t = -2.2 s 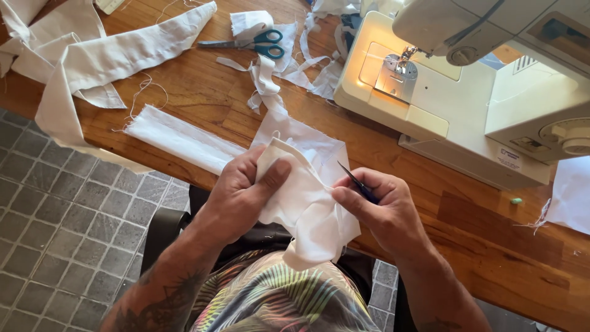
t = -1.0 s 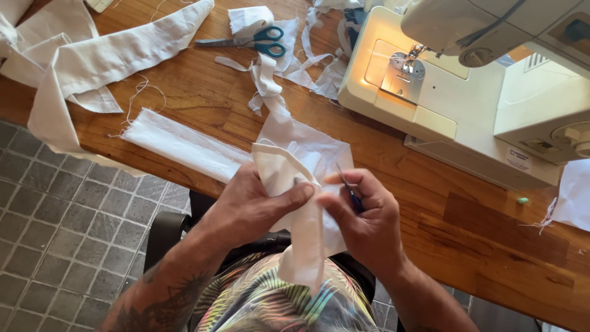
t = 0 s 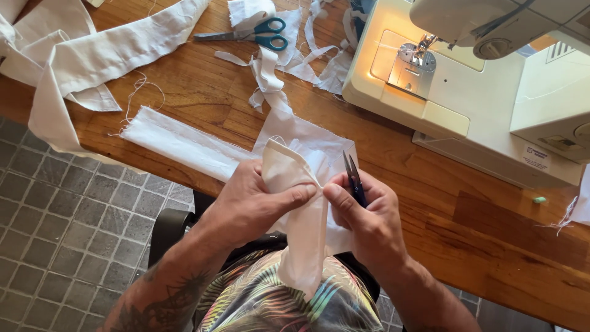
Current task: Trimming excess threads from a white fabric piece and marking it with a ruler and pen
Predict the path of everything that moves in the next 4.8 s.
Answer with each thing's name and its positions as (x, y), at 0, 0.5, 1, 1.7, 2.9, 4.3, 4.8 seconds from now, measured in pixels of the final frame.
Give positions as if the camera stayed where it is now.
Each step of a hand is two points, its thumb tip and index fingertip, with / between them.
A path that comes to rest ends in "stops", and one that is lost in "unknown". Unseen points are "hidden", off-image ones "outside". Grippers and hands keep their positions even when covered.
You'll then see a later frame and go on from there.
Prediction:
white hemmed fabric piece: (301, 212) (309, 206) (309, 202) (308, 203) (312, 209) (306, 210) (304, 211)
blue-handled thread snips: (355, 182) (353, 179) (335, 192) (331, 190) (358, 188) (332, 201) (337, 201)
left hand: (315, 190)/(302, 199) (319, 183)/(320, 177) (318, 180)/(318, 174) (311, 183)/(313, 175) (317, 190)/(316, 188) (317, 187)/(315, 185) (317, 189)/(313, 189)
right hand: (330, 188)/(330, 197) (336, 185)/(332, 196) (348, 196)/(339, 224) (342, 194)/(339, 228) (327, 190)/(328, 195) (343, 212)/(333, 231) (334, 210)/(332, 208)

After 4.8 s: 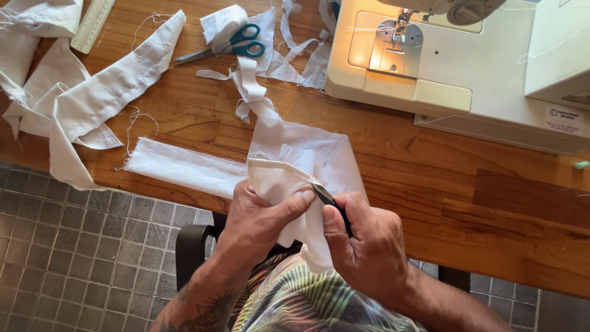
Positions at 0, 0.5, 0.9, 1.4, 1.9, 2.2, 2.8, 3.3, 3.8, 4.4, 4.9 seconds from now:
white hemmed fabric piece: (302, 218) (303, 217) (302, 213) (303, 212) (305, 214) (308, 220) (313, 235) (304, 224) (301, 221) stops
blue-handled thread snips: (333, 204) (331, 198) (331, 197) (328, 194) (349, 191) (337, 191) (351, 191) (358, 205) (334, 210) (332, 206) (327, 204)
left hand: (312, 193)/(309, 193) (310, 191)/(312, 189) (308, 186)/(310, 180) (306, 184)/(304, 185) (307, 189)/(307, 192) (310, 194)/(312, 196) (320, 222)/(308, 223) (307, 191)/(307, 187) (309, 187)/(320, 185) (303, 189)/(318, 191) (304, 185)/(320, 192)
right hand: (329, 213)/(331, 210) (334, 209)/(331, 210) (332, 210)/(333, 209) (338, 204)/(333, 222) (327, 201)/(336, 190) (319, 199)/(329, 196) (330, 200)/(332, 205) (361, 193)/(343, 220) (346, 209)/(334, 236) (346, 208)/(337, 237) (338, 217)/(332, 239)

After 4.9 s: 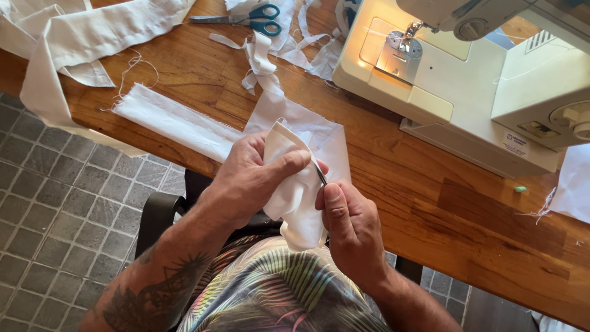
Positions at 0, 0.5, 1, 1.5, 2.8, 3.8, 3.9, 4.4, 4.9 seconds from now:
white hemmed fabric piece: (295, 189) (292, 197) (287, 199) (273, 197) (255, 134) (240, 118) stops
blue-handled thread snips: (323, 179) (322, 180) (313, 167) (305, 159) (288, 74) (260, 80) (266, 83) (270, 76) (272, 76)
left hand: (309, 153)/(320, 165) (319, 173)/(317, 169) (297, 173)/(288, 177) (274, 168)/(263, 174) (251, 83)/(247, 92) (232, 55)/(224, 73) (234, 56)/(224, 72) (238, 60)/(235, 74) (241, 63)/(236, 76)
right hand: (332, 191)/(320, 214) (329, 184)/(321, 212) (324, 173)/(318, 203) (281, 164)/(289, 167) (262, 89)/(271, 93) (274, 79)/(280, 113) (272, 90)/(281, 102) (265, 85)/(280, 87) (267, 83)/(282, 88)

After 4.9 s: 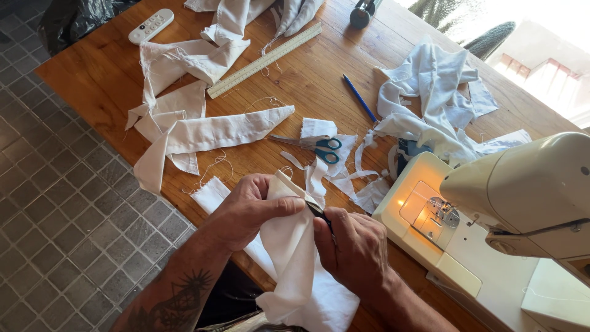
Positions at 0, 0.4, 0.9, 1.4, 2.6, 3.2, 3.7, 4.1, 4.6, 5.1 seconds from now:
white hemmed fabric piece: (289, 245) (290, 250) (291, 254) (293, 257) (292, 254) (295, 255) (294, 257) (295, 258) (296, 261) (292, 253)
blue-handled thread snips: (323, 216) (324, 215) (326, 218) (326, 217) (327, 210) (328, 211) (328, 211) (328, 212) (327, 217) (344, 213)
left hand: (302, 204)/(294, 208) (307, 210)/(295, 217) (308, 213)/(294, 221) (309, 218)/(293, 222) (311, 209)/(293, 218) (311, 210)/(295, 221) (308, 206)/(307, 216) (315, 212)/(298, 227) (315, 219)/(309, 230) (301, 194)/(296, 195)
right hand: (317, 223)/(328, 226) (317, 222)/(329, 220) (318, 222)/(331, 220) (320, 221)/(332, 220) (323, 217)/(334, 214) (322, 217)/(338, 217) (322, 218)/(335, 215) (323, 219)/(336, 217) (324, 223)/(337, 224) (322, 223)/(339, 224)

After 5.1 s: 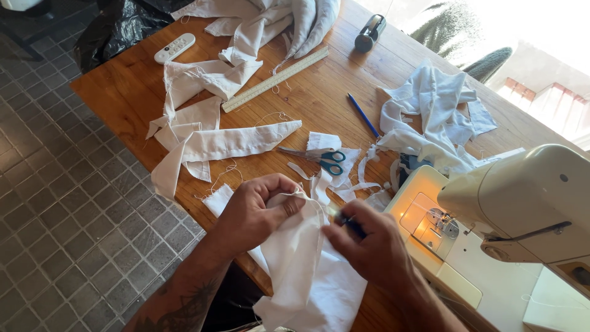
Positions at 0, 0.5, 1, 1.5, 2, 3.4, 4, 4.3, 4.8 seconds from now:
white hemmed fabric piece: (295, 256) (294, 263) (298, 268) (299, 260) (300, 263) (291, 272) (285, 277) (292, 273) (296, 270)
blue-handled thread snips: (346, 220) (338, 221) (353, 204) (342, 231) (333, 225) (337, 247) (356, 230) (350, 230) (348, 229)
left hand: (305, 200)/(301, 201) (318, 220)/(295, 233) (325, 224)/(322, 222) (313, 206)/(314, 205) (315, 212)/(318, 210) (306, 232)/(307, 229) (321, 234)/(322, 227) (317, 227)/(315, 223) (312, 208)/(311, 209)
right hand: (325, 229)/(341, 231) (323, 224)/(328, 221) (335, 221)/(338, 221) (333, 234)/(341, 234) (328, 229)/(335, 235) (319, 238)/(321, 225) (327, 232)/(332, 229) (321, 230)/(320, 217) (330, 224)/(329, 237)

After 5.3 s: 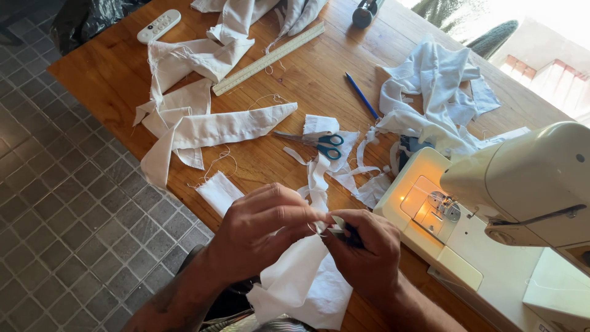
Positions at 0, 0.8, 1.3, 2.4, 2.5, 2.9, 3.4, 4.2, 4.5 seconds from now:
white hemmed fabric piece: (291, 269) (280, 252) (287, 254) (291, 262) (290, 263) (286, 262) (290, 268) (293, 245) (293, 245)
blue-handled thread snips: (345, 232) (323, 240) (317, 231) (338, 234) (339, 230) (336, 226) (340, 247) (322, 237) (316, 238)
left hand: (315, 228)/(322, 216) (286, 216)/(284, 218) (293, 225)/(295, 224) (308, 224)/(300, 229) (309, 222)/(301, 223) (303, 218)/(295, 202) (309, 226)/(315, 223) (276, 213)/(280, 216) (283, 219)/(286, 220)
right hand: (319, 226)/(330, 220) (313, 246)/(321, 254) (314, 237)/(322, 249) (312, 234)/(315, 229) (315, 231)/(320, 237) (317, 228)/(319, 240) (316, 243)/(322, 224) (317, 245)/(324, 237) (310, 246)/(326, 244)

